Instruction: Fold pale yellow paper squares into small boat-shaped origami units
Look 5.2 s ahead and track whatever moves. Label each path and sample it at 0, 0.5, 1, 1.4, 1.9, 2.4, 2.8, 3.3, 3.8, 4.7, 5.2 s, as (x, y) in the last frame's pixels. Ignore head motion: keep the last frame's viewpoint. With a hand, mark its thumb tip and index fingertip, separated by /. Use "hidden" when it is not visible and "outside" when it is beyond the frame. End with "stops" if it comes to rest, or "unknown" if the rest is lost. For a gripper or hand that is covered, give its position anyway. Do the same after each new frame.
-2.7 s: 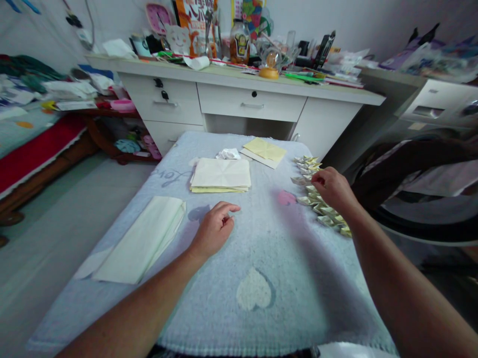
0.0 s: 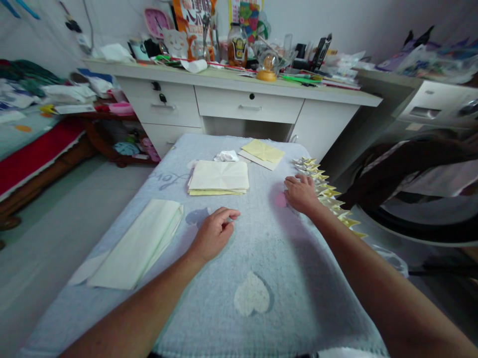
pale paper sheet with handwriting: (220, 175) (220, 175) (218, 173) (228, 180) (243, 215) (248, 218) (252, 215) (251, 210) (248, 227) (245, 237) (247, 224)
left hand: (230, 224)/(240, 218) (227, 221)/(238, 215) (230, 222)/(241, 217) (229, 217)/(231, 215) (218, 219)/(230, 210) (227, 238)/(236, 220) (234, 232)/(238, 213) (227, 207)/(225, 206) (227, 212)/(222, 202) (237, 234)/(246, 233) (238, 250)/(246, 219)
right hand: (286, 190)/(284, 187) (243, 192)/(241, 177) (239, 185)/(237, 186) (259, 185)/(255, 185) (271, 232)/(262, 229) (274, 236)/(260, 220) (280, 222)/(273, 218) (281, 216)/(281, 201) (281, 222)/(273, 224) (262, 234)/(258, 229) (268, 227)/(268, 232)

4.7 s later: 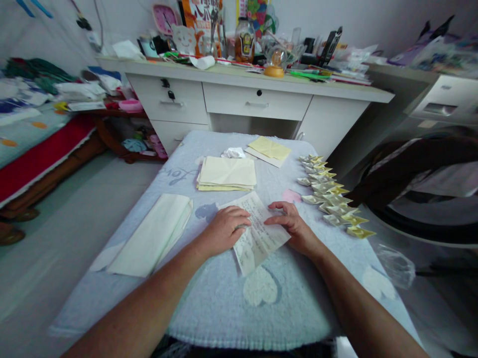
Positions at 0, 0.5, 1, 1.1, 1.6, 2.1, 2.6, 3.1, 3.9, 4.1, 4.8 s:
pale paper sheet with handwriting: (254, 231) (256, 218) stops
left hand: (244, 228)/(253, 228) (248, 242)/(254, 214) (245, 228)/(244, 200) (243, 226)/(236, 192) (240, 228)/(246, 217) (248, 231)/(252, 221) (244, 233)/(260, 223) (256, 237)/(263, 220) stops
right hand: (269, 229)/(265, 224) (276, 222)/(275, 227) (274, 219)/(274, 212) (273, 219)/(274, 205) (273, 221)/(277, 200) (273, 221)/(277, 201) (277, 217)/(276, 207) (274, 219)/(273, 215) stops

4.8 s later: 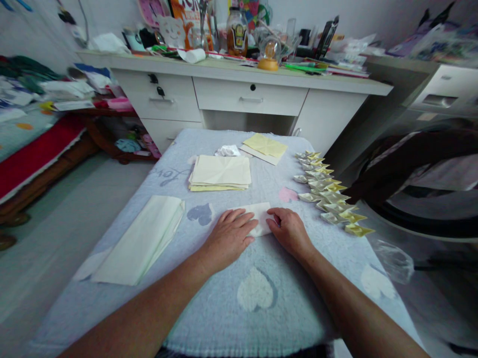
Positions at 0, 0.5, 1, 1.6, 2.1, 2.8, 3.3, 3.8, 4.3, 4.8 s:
left hand: (253, 239)/(259, 223) (253, 238)/(259, 222) (253, 238)/(260, 221) (253, 238)/(260, 221) (253, 238)/(259, 221) (246, 240)/(254, 237) (242, 243)/(248, 243) (242, 232)/(242, 236) (240, 235)/(239, 221) (239, 237)/(238, 220)
right hand: (270, 219)/(267, 213) (269, 219)/(267, 212) (271, 219)/(268, 212) (270, 218)/(268, 211) (269, 219)/(261, 211) (261, 222)/(261, 215) (253, 228)/(261, 215) (249, 231)/(261, 214) (249, 231)/(261, 215) (254, 231)/(263, 205)

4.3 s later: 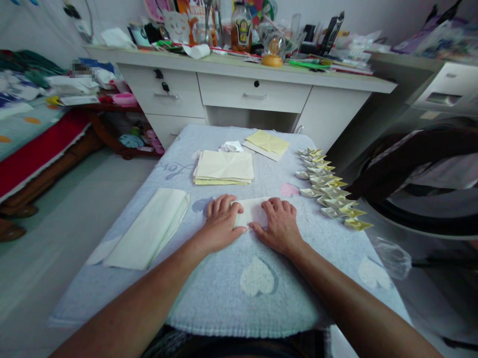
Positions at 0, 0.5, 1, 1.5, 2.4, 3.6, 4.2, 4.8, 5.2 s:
pale paper sheet with handwriting: (252, 212) (253, 213) (254, 213) (255, 213) (256, 212) (259, 200) (253, 201) (252, 209) (252, 211)
left hand: (242, 228)/(241, 215) (241, 229)/(240, 214) (238, 230)/(241, 215) (233, 231)/(241, 216) (240, 213)/(239, 201) (239, 200)/(228, 183) (244, 204)/(237, 191) (242, 214)/(243, 192) (235, 220)/(246, 218)
right hand: (251, 224)/(263, 209) (256, 224)/(265, 200) (275, 222)/(280, 192) (286, 222)/(282, 192) (270, 211)/(274, 198) (275, 204)/(281, 197) (277, 222)/(274, 194) (260, 233)/(255, 230) (260, 234)/(261, 236)

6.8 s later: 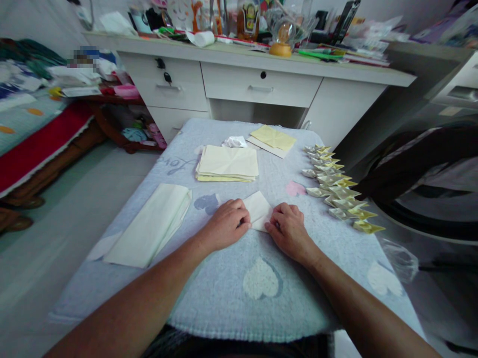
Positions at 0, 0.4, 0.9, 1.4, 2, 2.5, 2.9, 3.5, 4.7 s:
left hand: (249, 224)/(247, 228) (248, 224)/(248, 226) (244, 217)/(248, 223) (250, 225)/(248, 225) (249, 225)/(259, 218) (249, 226)/(262, 222) (247, 224)/(260, 216) (248, 223)/(253, 211) (248, 223)/(252, 186)
right hand: (268, 223)/(272, 230) (267, 224)/(272, 230) (267, 223)/(272, 229) (267, 223)/(272, 229) (268, 224)/(272, 228) (268, 224)/(271, 222) (266, 230)/(257, 230) (258, 254)/(252, 229) (265, 216)/(273, 181)

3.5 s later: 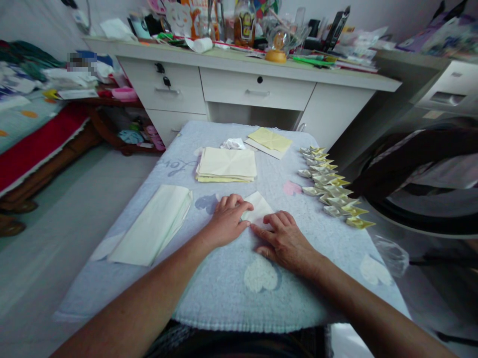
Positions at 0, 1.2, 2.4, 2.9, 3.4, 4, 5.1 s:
pale paper sheet with handwriting: (256, 210) (259, 211) (257, 217) (256, 222) (256, 223) stops
left hand: (247, 222)/(252, 210) (248, 222)/(251, 186) (247, 207)/(243, 192) (249, 214)/(256, 209) stops
right hand: (257, 251)/(251, 227) (264, 214)/(271, 181) (273, 202)/(272, 195) (266, 211)/(267, 200) (267, 212)/(263, 211) (265, 220)/(258, 221) (264, 225)/(256, 222)

